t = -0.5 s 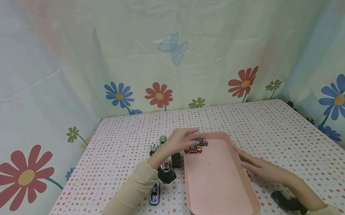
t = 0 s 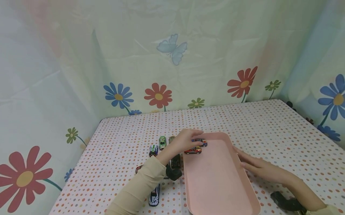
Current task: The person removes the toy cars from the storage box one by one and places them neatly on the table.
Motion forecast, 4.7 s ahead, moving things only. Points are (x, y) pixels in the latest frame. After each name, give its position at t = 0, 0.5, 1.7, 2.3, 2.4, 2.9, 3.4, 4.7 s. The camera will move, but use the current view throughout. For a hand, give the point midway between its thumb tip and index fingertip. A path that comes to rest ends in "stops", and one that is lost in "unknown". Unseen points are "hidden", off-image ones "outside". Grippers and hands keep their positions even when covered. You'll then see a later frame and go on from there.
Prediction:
red and yellow toy car: (193, 150) (193, 150) (196, 150) (197, 152) (197, 152) (197, 153) (200, 153) (213, 153)
left hand: (211, 138) (212, 141) (204, 150) (202, 152) (201, 152) (202, 153) (210, 152) (224, 154)

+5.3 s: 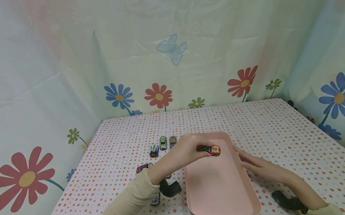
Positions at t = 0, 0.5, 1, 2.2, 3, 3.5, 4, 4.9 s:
red and yellow toy car: (209, 150) (187, 146) (157, 148) (137, 156) stops
left hand: (221, 152) (198, 148) (169, 150) (147, 156) (154, 149) (171, 134) (196, 133) (210, 137)

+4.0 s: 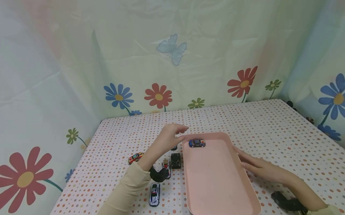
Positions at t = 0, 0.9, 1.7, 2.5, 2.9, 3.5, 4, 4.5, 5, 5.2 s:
dark blue toy car: (197, 143) (197, 143) (198, 143) (198, 144) (198, 144) (200, 144) (199, 141) (201, 139) (209, 140) (209, 141)
left hand: (195, 133) (210, 137) (208, 142) (207, 143) (207, 143) (209, 143) (208, 142) (211, 139) (219, 140) (220, 141)

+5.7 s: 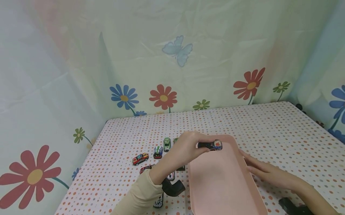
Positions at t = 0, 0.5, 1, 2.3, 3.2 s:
dark blue toy car: (210, 145) (176, 145) (148, 172) (145, 185) (144, 186)
left hand: (221, 145) (187, 147) (159, 172) (157, 185) (148, 173)

